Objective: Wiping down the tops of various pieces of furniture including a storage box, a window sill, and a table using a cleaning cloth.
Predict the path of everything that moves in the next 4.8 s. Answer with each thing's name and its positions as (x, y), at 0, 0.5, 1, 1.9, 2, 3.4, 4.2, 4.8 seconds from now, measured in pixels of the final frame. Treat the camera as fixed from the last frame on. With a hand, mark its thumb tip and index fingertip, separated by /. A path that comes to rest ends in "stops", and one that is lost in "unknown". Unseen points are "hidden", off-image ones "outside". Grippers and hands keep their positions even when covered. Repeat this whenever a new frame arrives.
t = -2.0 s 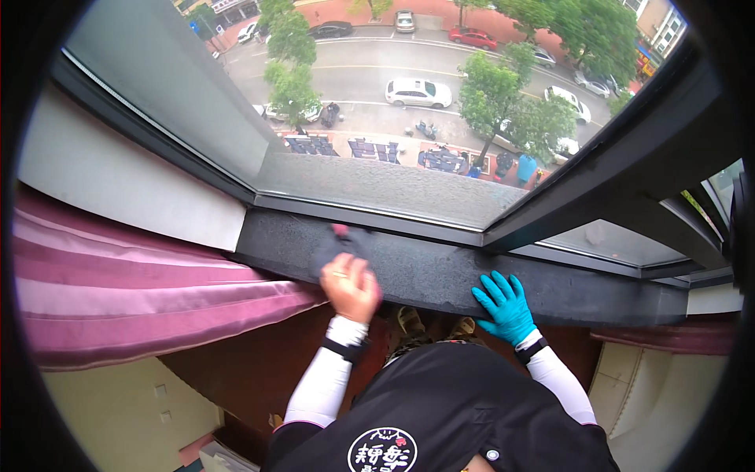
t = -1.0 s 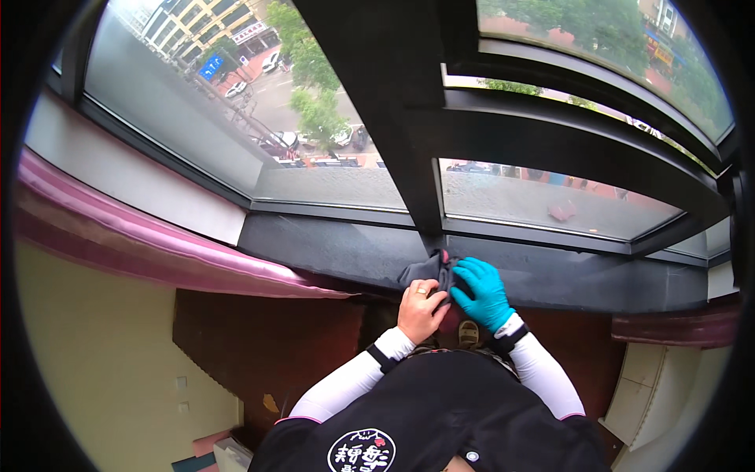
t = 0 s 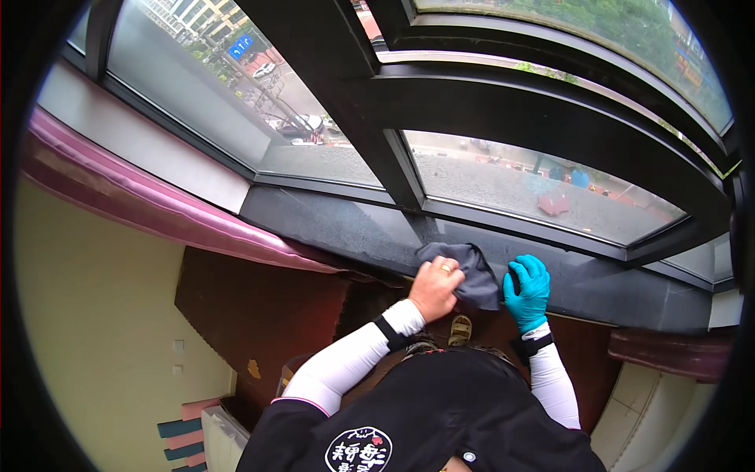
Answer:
dark gray and pink cleaning cloth: (464, 270) (388, 224) (276, 56) (319, 75) (328, 79) (573, 255) (629, 308) (446, 254)
left hand: (448, 289)/(456, 279) (378, 214)/(369, 215) (300, 66)/(278, 66) (354, 104)/(339, 89) (375, 111)/(361, 95) (428, 232)/(417, 215) stops
right hand: (509, 277)/(514, 265) (507, 277)/(514, 264) (508, 276)/(515, 264) (506, 276)/(513, 264) (506, 276)/(513, 265) (555, 271)/(570, 263) (635, 330)/(637, 321) (432, 293)/(436, 269)

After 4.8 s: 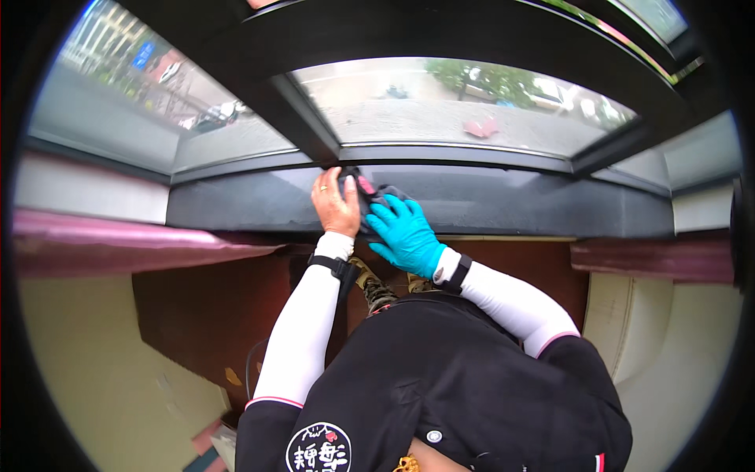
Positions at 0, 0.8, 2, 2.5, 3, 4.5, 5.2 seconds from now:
dark gray and pink cleaning cloth: (380, 201) (398, 205) (291, 259) (298, 394) (282, 281) (259, 259) (250, 250)
left hand: (352, 180)/(339, 169) (367, 176)/(351, 167) (307, 383)/(290, 388) (313, 399)/(299, 405) (304, 389)/(293, 400) (306, 388)/(281, 398) (313, 387)/(292, 405)
right hand: (375, 245)/(373, 219) (428, 234)/(413, 214) (288, 260)/(290, 256) (308, 391)/(306, 392) (281, 287)/(279, 282) (268, 283)/(260, 269) (256, 252)/(259, 247)

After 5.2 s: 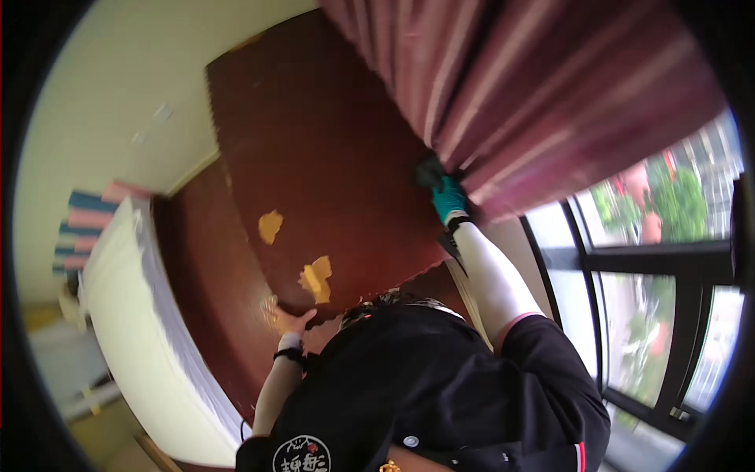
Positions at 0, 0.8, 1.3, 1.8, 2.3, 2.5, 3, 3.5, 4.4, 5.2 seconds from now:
dark gray and pink cleaning cloth: (431, 175) (279, 168) (291, 272) (432, 138) (349, 191) (419, 156) (357, 278) (454, 226) (318, 280) (261, 202)
left hand: (315, 311)/(268, 298) (335, 304)/(280, 294) stops
right hand: (435, 184)/(438, 182) (293, 174)/(290, 165) (297, 268)/(295, 267) (435, 152)/(436, 144) (362, 185)/(358, 186) (430, 174)/(429, 163) (383, 275)/(372, 263) (449, 239)/(456, 227) (339, 293)/(330, 282) (270, 214)/(271, 199)

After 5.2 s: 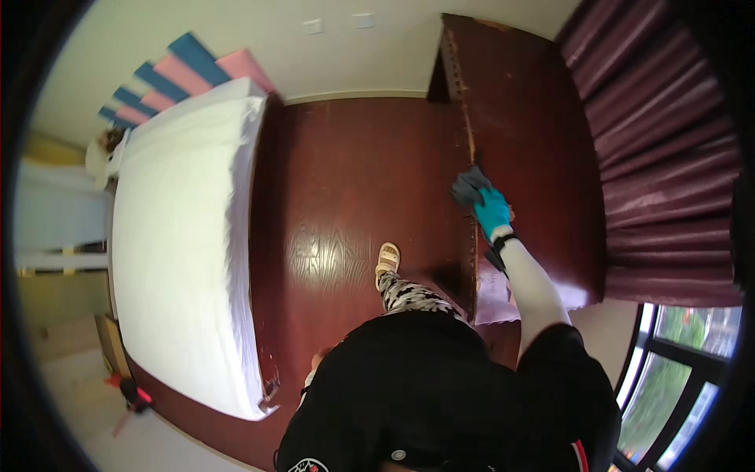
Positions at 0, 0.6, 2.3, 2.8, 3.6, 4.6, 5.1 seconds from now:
dark gray and pink cleaning cloth: (471, 186) (474, 193) (494, 126) (535, 291) (471, 340) (578, 241) (532, 157)
left hand: (332, 349)/(328, 344) (309, 276)/(308, 273) (402, 108)/(408, 104) (462, 100)/(482, 76) unknown
right hand: (477, 203)/(482, 190) (482, 214)/(486, 202) (480, 126)/(484, 123) (522, 274)/(532, 282) (461, 317)/(463, 329) (577, 240)/(582, 231) (537, 165)/(535, 160)

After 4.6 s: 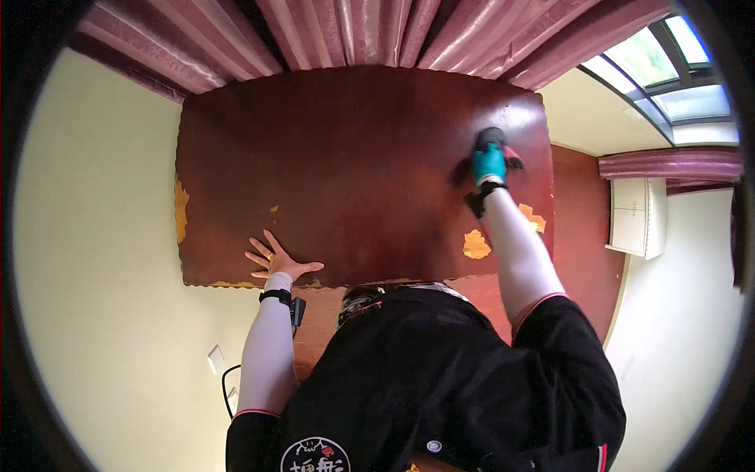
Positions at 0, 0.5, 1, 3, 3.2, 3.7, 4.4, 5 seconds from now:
dark gray and pink cleaning cloth: (492, 146) (374, 181) (387, 204) (294, 178) (444, 90) (381, 170) (392, 263) (429, 135)
right hand: (489, 144)/(480, 137) (386, 177)/(377, 175) (386, 231)/(386, 220) (309, 155)/(295, 156) (451, 95)/(444, 86) (388, 204)/(375, 187) (412, 271)/(400, 276) (406, 152)/(401, 143)

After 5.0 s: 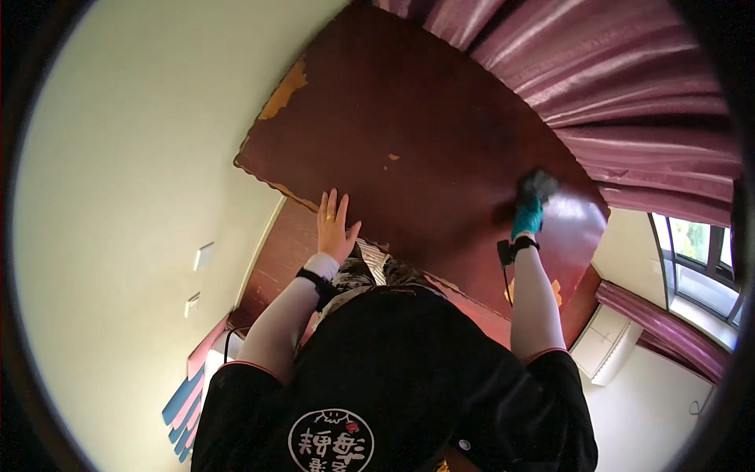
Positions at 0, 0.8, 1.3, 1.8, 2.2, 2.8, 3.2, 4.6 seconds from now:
dark gray and pink cleaning cloth: (537, 188) (326, 167) (283, 161) (328, 83) (362, 17) (370, 114) (368, 56) (367, 74)
left hand: (358, 221)/(344, 193) (341, 201)/(338, 163) (290, 191)/(289, 166) (339, 96)/(338, 77) (382, 19)/(373, 13) (364, 129)/(376, 116) (366, 84)/(366, 69) (355, 81)/(361, 64)
right hand: (511, 187)/(512, 177) (409, 175)/(422, 159) (470, 176)/(492, 180) (477, 172)/(499, 176) (470, 169)/(495, 173) (473, 171)/(497, 176) (473, 169)/(497, 174) (475, 165)/(499, 171)

